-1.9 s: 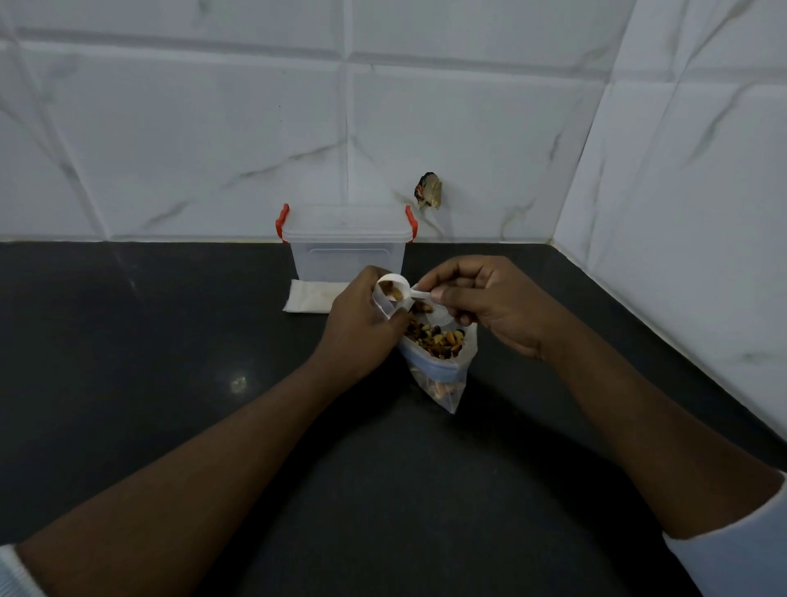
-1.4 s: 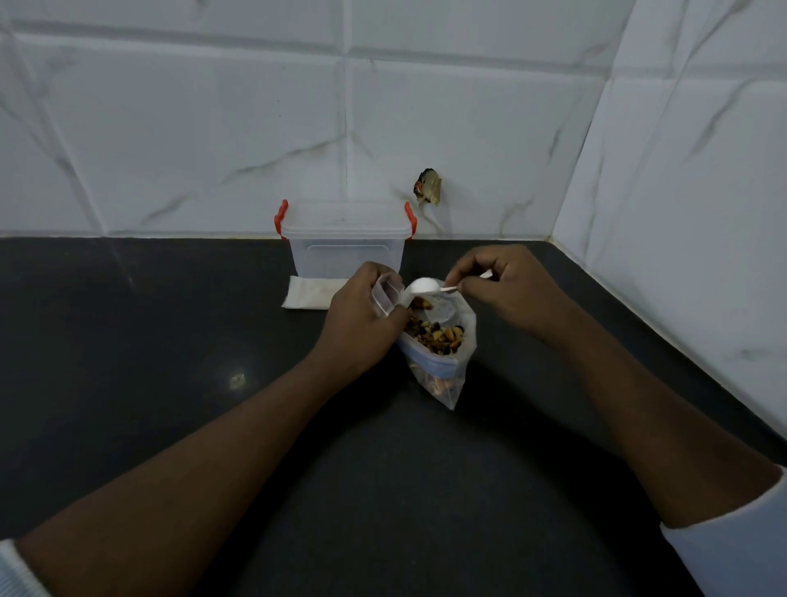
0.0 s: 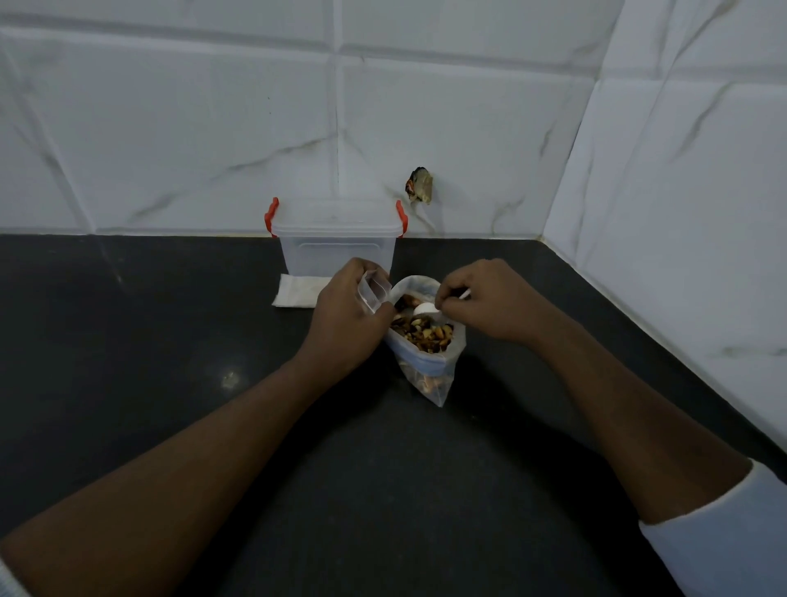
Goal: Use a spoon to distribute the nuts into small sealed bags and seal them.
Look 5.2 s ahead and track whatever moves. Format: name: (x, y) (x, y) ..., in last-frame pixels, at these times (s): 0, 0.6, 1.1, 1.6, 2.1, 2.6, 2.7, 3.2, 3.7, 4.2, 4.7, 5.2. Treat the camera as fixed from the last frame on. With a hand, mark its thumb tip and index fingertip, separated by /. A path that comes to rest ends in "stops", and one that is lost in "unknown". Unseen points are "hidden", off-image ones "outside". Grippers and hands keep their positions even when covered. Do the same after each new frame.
white plastic measuring spoon: (437, 308) (432, 308) (431, 275) (398, 289) (434, 307) (424, 312) (421, 314) (405, 322) stops
small clear zip bag: (374, 292) (375, 293) (377, 293) (375, 300) (371, 289) (376, 301) (366, 311) (354, 342) (362, 303) (361, 307) (345, 312) (349, 328)
left hand: (393, 300)/(385, 276) (392, 304)/(388, 278) (393, 304)/(390, 278) (395, 303)/(387, 278) (405, 295)/(381, 273) (334, 222)/(374, 249) (299, 208)/(355, 244) (323, 211)/(353, 242) (373, 334)/(358, 279) (373, 332)/(352, 274) (358, 314)/(350, 276) (298, 243)/(341, 282)
right hand: (445, 304)/(433, 309) (447, 300)/(434, 303) (454, 276)/(441, 274) (429, 294)/(412, 282) (454, 303)/(437, 305) (393, 296)/(387, 292) (392, 299)/(385, 295) (380, 324)/(371, 328) (391, 281)/(383, 274) (392, 283)/(386, 254) (382, 299)/(369, 286) (378, 306)/(365, 302)

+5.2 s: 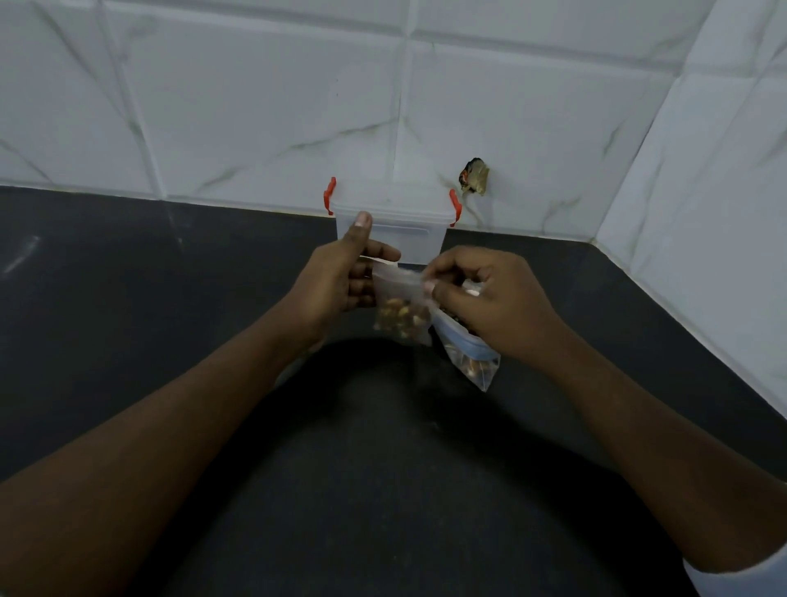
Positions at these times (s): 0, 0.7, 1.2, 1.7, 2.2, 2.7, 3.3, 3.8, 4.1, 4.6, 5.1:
small clear zip bag: (402, 304) (426, 280) (430, 285) (429, 276) (427, 277) (420, 279) (428, 298) (433, 297) (436, 302) (426, 293) (433, 290)
left hand: (363, 216)/(397, 260) (416, 274)/(416, 273) (414, 272)/(418, 267) (401, 254)/(410, 256) (396, 249)/(401, 259) (393, 252)/(397, 259) (416, 271)/(418, 278) (408, 267)/(411, 272) (410, 272)/(408, 276) (392, 257)/(397, 266) (409, 279)/(406, 257)
right hand: (432, 286)/(421, 280) (447, 258)/(445, 239) (440, 279)/(437, 271) (450, 262)/(451, 261) (451, 264)/(454, 265) (445, 267)/(445, 267) (437, 268)/(438, 278) (445, 276)/(444, 275) (440, 273)/(439, 280) (447, 264)/(447, 274) (452, 263)/(448, 261)

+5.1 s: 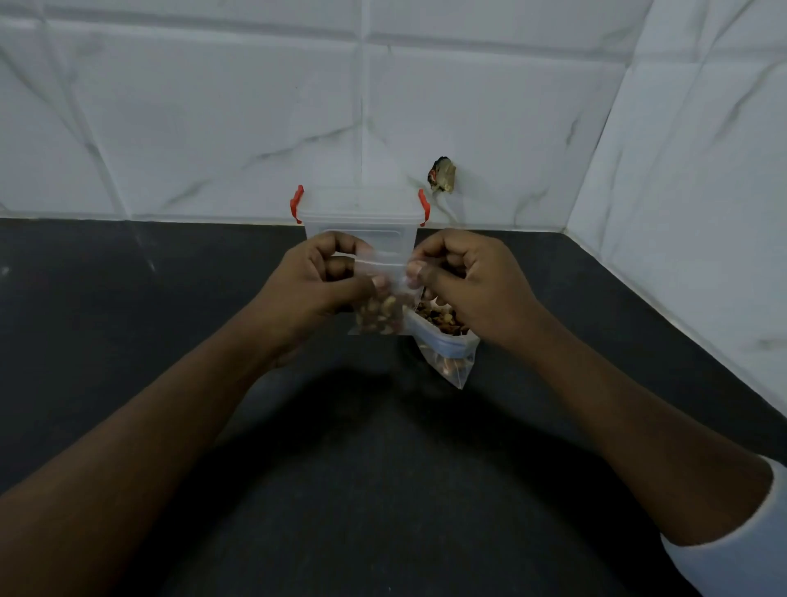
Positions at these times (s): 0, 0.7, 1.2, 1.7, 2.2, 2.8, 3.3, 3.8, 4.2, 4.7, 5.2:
small clear zip bag: (382, 293) (263, 292) (261, 293) stops
small clear zip bag: hidden hidden hidden hidden (342, 278) (343, 274) (394, 253) (390, 271) stops
left hand: (375, 282)/(372, 260) (266, 275)/(239, 234) (313, 290)/(322, 255) (303, 278)/(319, 232) (312, 289)/(311, 279) (308, 284)/(315, 278) (373, 224)/(379, 238) (393, 248)/(389, 234) (392, 251)/(387, 237) stops
right hand: (418, 263)/(413, 261) (415, 278)/(406, 228) (412, 284)/(399, 261) (414, 281)/(399, 273) (413, 283)/(400, 280) (410, 288)/(399, 292) (398, 281)/(406, 233) (404, 271)/(406, 253) (408, 265)/(405, 259) (406, 272)/(403, 260) (401, 279)/(399, 258)

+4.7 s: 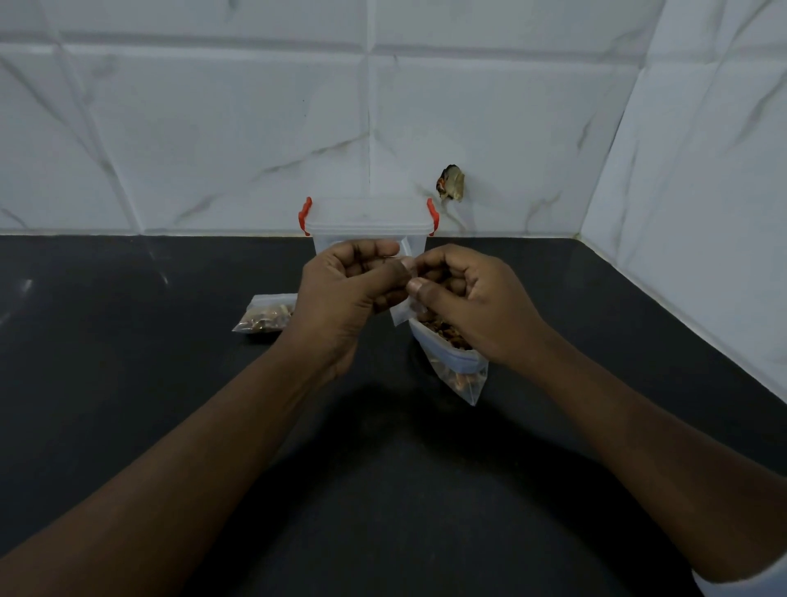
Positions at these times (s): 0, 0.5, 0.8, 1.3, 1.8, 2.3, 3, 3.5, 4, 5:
small clear zip bag: (405, 283) (402, 283) (403, 284) (401, 287) (409, 291) (406, 282) (408, 293) (405, 313) (402, 294) (395, 285)
left hand: (403, 268)/(396, 256) (405, 270)/(396, 254) (403, 267)/(396, 253) (402, 272)/(386, 250) (397, 284)/(370, 261) (402, 270)/(380, 241) (409, 278)/(374, 237) (413, 279)/(385, 236) (394, 261)/(388, 237) (370, 279)/(358, 258)
right hand: (416, 285)/(412, 273) (410, 293)/(408, 271) (417, 280)/(412, 272) (426, 277)/(416, 276) (429, 274)/(419, 286) (425, 271)/(417, 279) (433, 281)/(419, 275) (428, 282)/(411, 273) (428, 286)/(416, 262) (428, 278)/(427, 273)

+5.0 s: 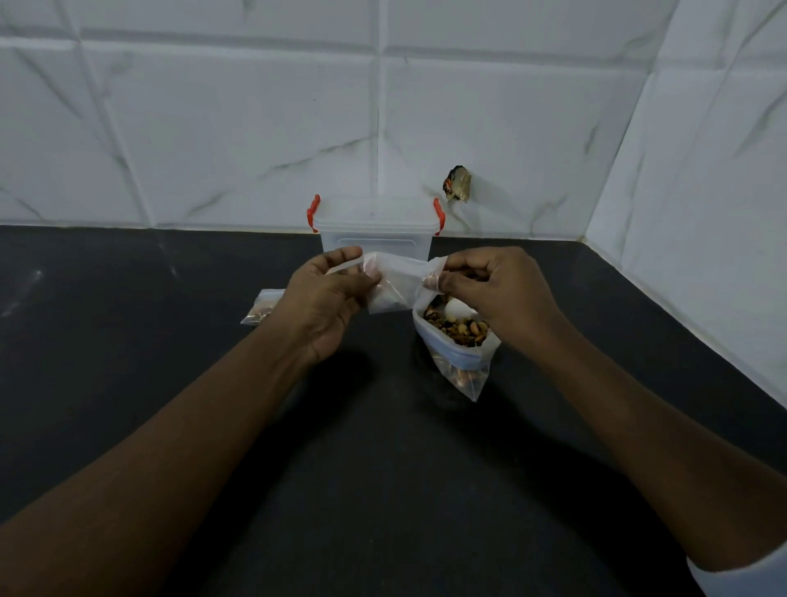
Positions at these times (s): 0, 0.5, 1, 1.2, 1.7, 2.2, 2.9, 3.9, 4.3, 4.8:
white plastic measuring spoon: (459, 310) (459, 310) (459, 310) hidden hidden hidden (456, 300) (481, 296) (456, 269) (413, 283)
small clear zip bag: (401, 282) (413, 264) (410, 274) (415, 281) (400, 290) (400, 290) (398, 286) (400, 286) (406, 290) (399, 289)
left hand: (376, 276)/(365, 255) (377, 277)/(366, 253) (418, 303)/(410, 226) (433, 305)/(427, 248) (410, 297)/(403, 279) (423, 302)/(410, 272) (423, 300)/(406, 279) (426, 296)/(409, 270) stops
right hand: (433, 276)/(432, 271) (450, 257)/(445, 257) (441, 276)/(439, 268) (427, 279)/(422, 274) (409, 300)/(405, 288) (420, 274)/(415, 282) (490, 291)/(475, 294) (499, 271)/(498, 294) (486, 254)/(475, 267) (450, 286)/(435, 272)

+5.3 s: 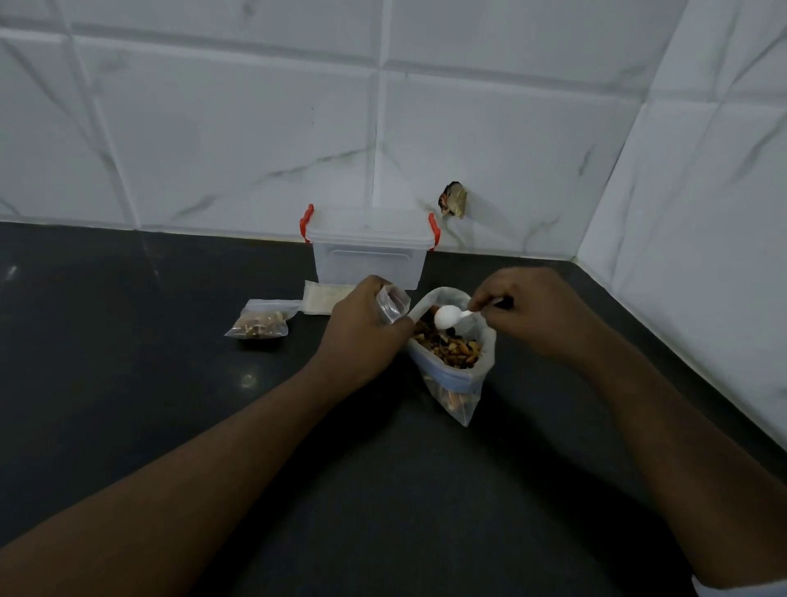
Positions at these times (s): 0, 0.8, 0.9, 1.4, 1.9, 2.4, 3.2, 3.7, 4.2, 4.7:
white plastic measuring spoon: (457, 315) (461, 331) (462, 326) (455, 290) (420, 299) (451, 317) (463, 313) (428, 289) (437, 280) (452, 317)
right hand: (488, 309)/(469, 306) (477, 316)/(464, 321) (479, 308)/(469, 314) (482, 290)/(472, 285) (455, 306)/(436, 288) (476, 320)/(456, 320) (485, 305)/(475, 308) (461, 293)/(451, 284) (470, 289)/(459, 276) (472, 319)/(456, 318)

